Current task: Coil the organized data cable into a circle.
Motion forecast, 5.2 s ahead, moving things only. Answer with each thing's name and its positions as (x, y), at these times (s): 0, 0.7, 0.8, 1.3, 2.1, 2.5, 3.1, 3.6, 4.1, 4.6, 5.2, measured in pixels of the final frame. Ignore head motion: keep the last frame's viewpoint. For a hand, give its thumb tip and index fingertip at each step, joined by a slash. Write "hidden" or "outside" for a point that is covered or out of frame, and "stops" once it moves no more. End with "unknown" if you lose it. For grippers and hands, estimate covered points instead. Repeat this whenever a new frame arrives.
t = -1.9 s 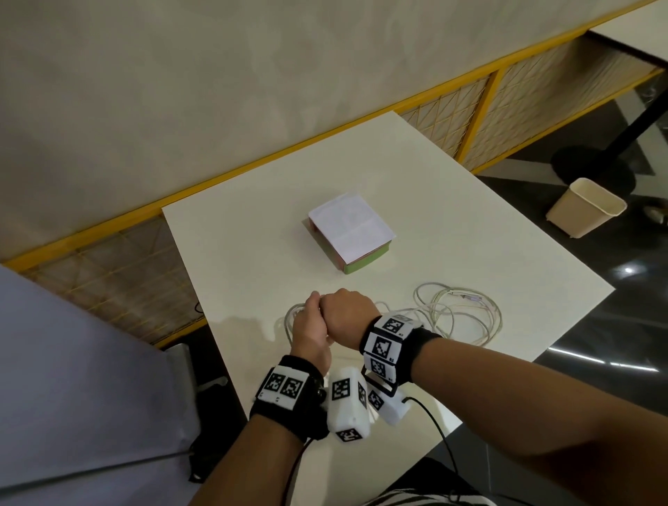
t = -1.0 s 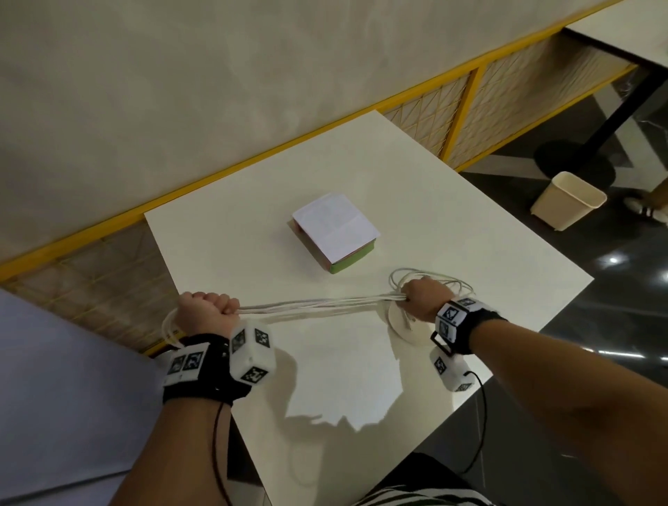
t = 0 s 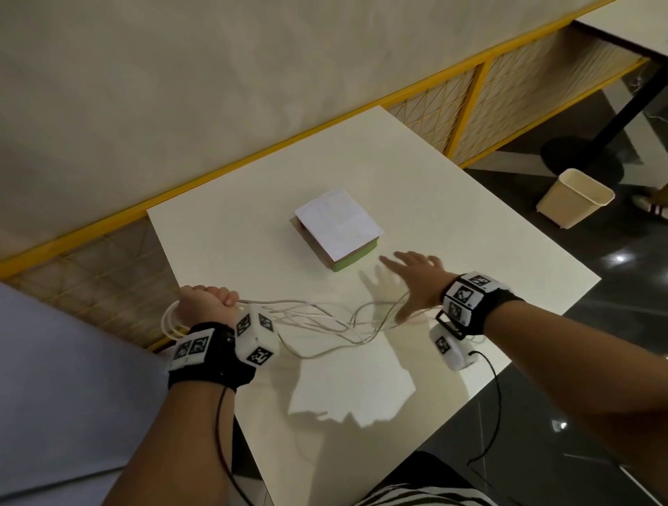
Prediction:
white data cable bundle: (308, 320) (271, 298) (275, 292) (270, 286) (296, 260) (298, 266) (302, 298) (284, 306) (292, 290) (293, 291) (287, 282)
left hand: (197, 291)/(199, 297) (248, 280)/(267, 291) (253, 276)/(284, 289) (281, 294)/(262, 280) (291, 301)/(300, 313) (297, 315)/(304, 328) (304, 310)/(308, 320) (299, 312)/(292, 327) (331, 311)/(311, 285) (320, 306)/(321, 324) (311, 291)/(309, 319)
right hand: (398, 322)/(383, 257) (275, 299)/(290, 301) (282, 292)/(300, 299) (288, 286)/(320, 289) (318, 265)/(330, 274) (320, 262)/(330, 273) (304, 302)/(288, 270) (286, 291)/(312, 294) (279, 238)/(303, 268) (277, 241)/(301, 267) (273, 233)/(285, 272)

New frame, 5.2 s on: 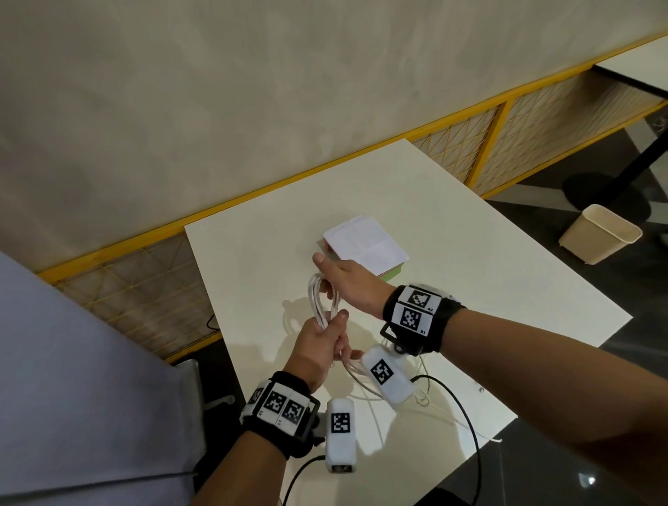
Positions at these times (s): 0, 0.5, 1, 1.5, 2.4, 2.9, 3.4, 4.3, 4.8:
white data cable bundle: (323, 300) (308, 302) (333, 337) (344, 346) (348, 339) (339, 315) (336, 310) (326, 310) (318, 325)
left hand: (343, 311)/(342, 337) (329, 306)/(327, 331) (354, 345)/(335, 357) (371, 365)/(359, 363) (379, 356)/(356, 332) (373, 332)/(359, 321) (364, 330)/(359, 335) (346, 308)/(352, 324) (349, 332)/(333, 341)
right hand: (313, 253)/(322, 290) (340, 380)/(347, 390) (380, 324)/(372, 317) (352, 326)/(334, 291) (357, 316)/(339, 312) (345, 298)/(324, 291) (333, 291)/(317, 288) (341, 370)/(337, 342) (390, 373)/(402, 375)

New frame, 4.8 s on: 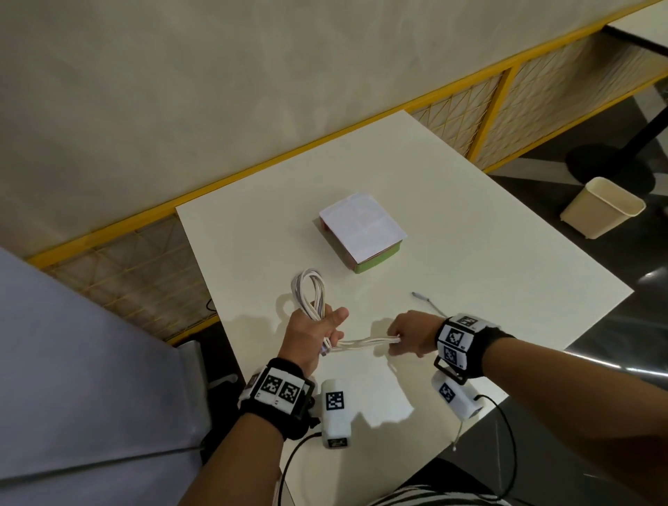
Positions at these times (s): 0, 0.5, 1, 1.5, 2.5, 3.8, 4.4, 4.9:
white data cable bundle: (314, 306) (346, 306) (351, 297) (345, 287) (311, 287) (352, 309) (352, 312) (342, 309)
left hand: (346, 312)/(329, 321) (381, 332)/(355, 332) (379, 317)/(367, 322) (366, 308)/(354, 305) (333, 281)/(342, 297) (357, 321)/(352, 326) (361, 327)/(356, 338) (347, 318)/(356, 320)
right hand: (388, 351)/(400, 353) (348, 290)/(349, 263) (361, 281)/(336, 266) (355, 278)/(328, 273) (343, 313)/(339, 268) (363, 309)/(362, 321) (352, 274)/(357, 288) (315, 321)/(329, 317)

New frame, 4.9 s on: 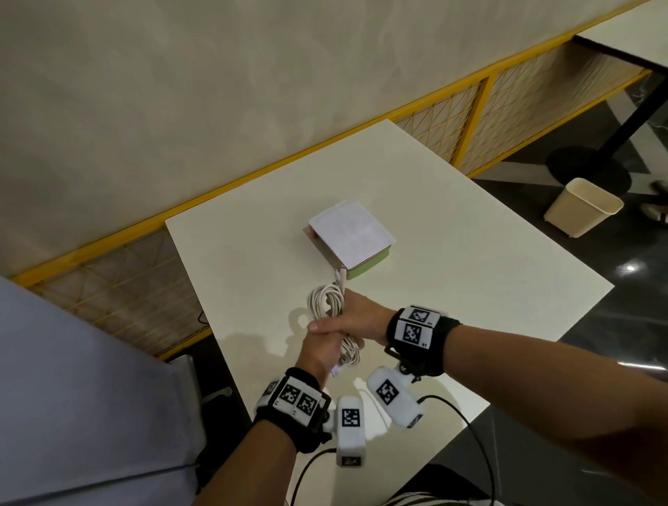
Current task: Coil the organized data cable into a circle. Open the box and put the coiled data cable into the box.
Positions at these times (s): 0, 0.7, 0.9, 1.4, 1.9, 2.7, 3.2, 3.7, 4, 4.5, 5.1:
white data cable bundle: (334, 315) (345, 310) (368, 306) (385, 294) (383, 285) (415, 315) (418, 320) (378, 267) (377, 275) stops
green drawer of the white-topped box: (368, 263) (368, 263) (368, 263) (368, 263) (371, 249) (387, 266) (388, 269) (381, 264) stops
left hand: (340, 324)/(349, 325) (372, 340)/(369, 327) (364, 341)/(358, 332) (322, 278)/(325, 258) (331, 266)/(333, 248) (333, 268)/(337, 248) (333, 269)/(336, 249) (333, 271)/(337, 249) (332, 271)/(336, 249) stops
right hand: (307, 328)/(321, 324) (335, 314)/(350, 319) (362, 312)/(365, 319) (396, 296)/(378, 266) (392, 283)/(371, 252) (420, 312)/(403, 288) (419, 321)/(405, 290) (385, 282)/(390, 280) (388, 283)/(388, 280) (388, 279)/(389, 277) (393, 282)/(391, 266)

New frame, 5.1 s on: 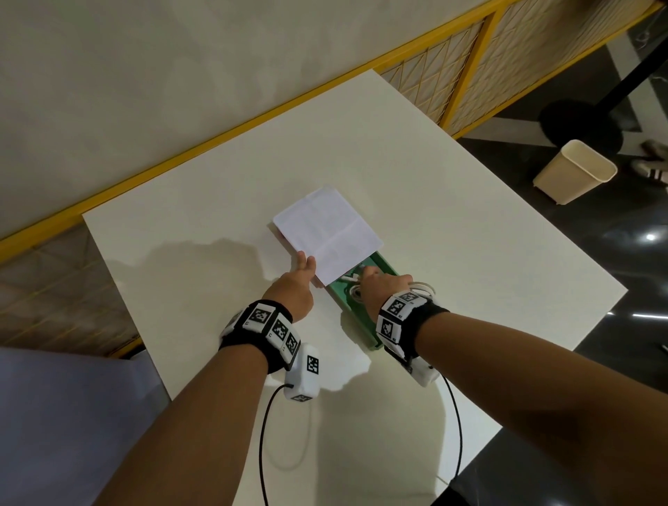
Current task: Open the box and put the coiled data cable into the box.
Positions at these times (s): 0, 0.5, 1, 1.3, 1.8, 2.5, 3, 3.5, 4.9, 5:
white data cable bundle: (362, 290) (354, 282) (353, 283) (349, 281) (351, 280) (362, 290) (361, 285) (358, 287) (360, 279) (360, 279)
green drawer of the white-topped box: (366, 298) (366, 298) (366, 298) (366, 298) (366, 298) (366, 298) (366, 298) (366, 298) (364, 285) (364, 283)
left hand: (299, 290)/(309, 256) (297, 291)/(310, 256) (298, 292)/(310, 255) (297, 293)/(310, 255) (294, 293)/(310, 255) (327, 277)/(312, 257) (336, 298)/(312, 256) (330, 298)/(310, 255) (322, 271)/(325, 251) (323, 273)/(326, 253)
right hand: (380, 298)/(378, 274) (365, 290)/(369, 271) (339, 291)/(367, 257) (339, 283)/(362, 261) (341, 293)/(364, 256) (351, 340)/(369, 315) (355, 315)/(355, 293) (373, 304)/(362, 273) (380, 290)/(373, 289) (381, 292)/(371, 286)

